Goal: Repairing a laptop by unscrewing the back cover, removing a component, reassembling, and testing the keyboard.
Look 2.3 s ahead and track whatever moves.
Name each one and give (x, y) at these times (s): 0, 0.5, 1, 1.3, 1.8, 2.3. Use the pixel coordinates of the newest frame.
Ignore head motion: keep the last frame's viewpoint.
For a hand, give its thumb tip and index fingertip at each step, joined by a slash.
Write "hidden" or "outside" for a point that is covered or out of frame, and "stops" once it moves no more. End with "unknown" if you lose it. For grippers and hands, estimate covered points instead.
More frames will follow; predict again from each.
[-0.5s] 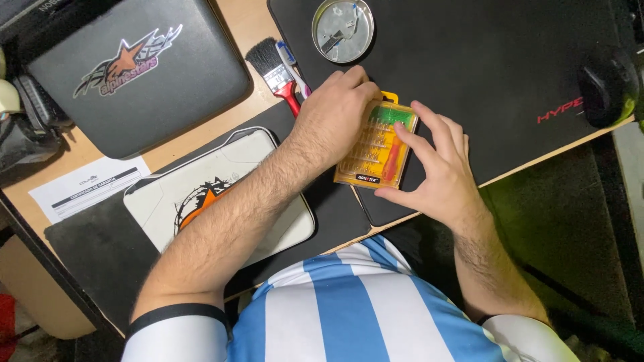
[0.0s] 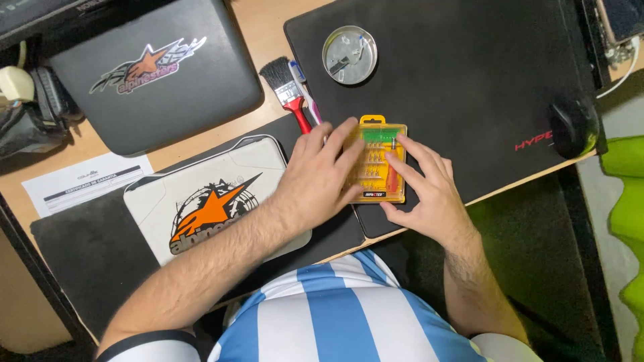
left hand: (359, 186)/(362, 144) (234, 237)/(220, 249) (236, 256)/(211, 227) (240, 267)/(209, 243) (231, 333)/(224, 353) outside
right hand: (384, 204)/(385, 155) (347, 237)/(365, 235) (257, 249)/(243, 197) (289, 248)/(277, 208) (376, 272)/(388, 281) (394, 325)/(394, 311)

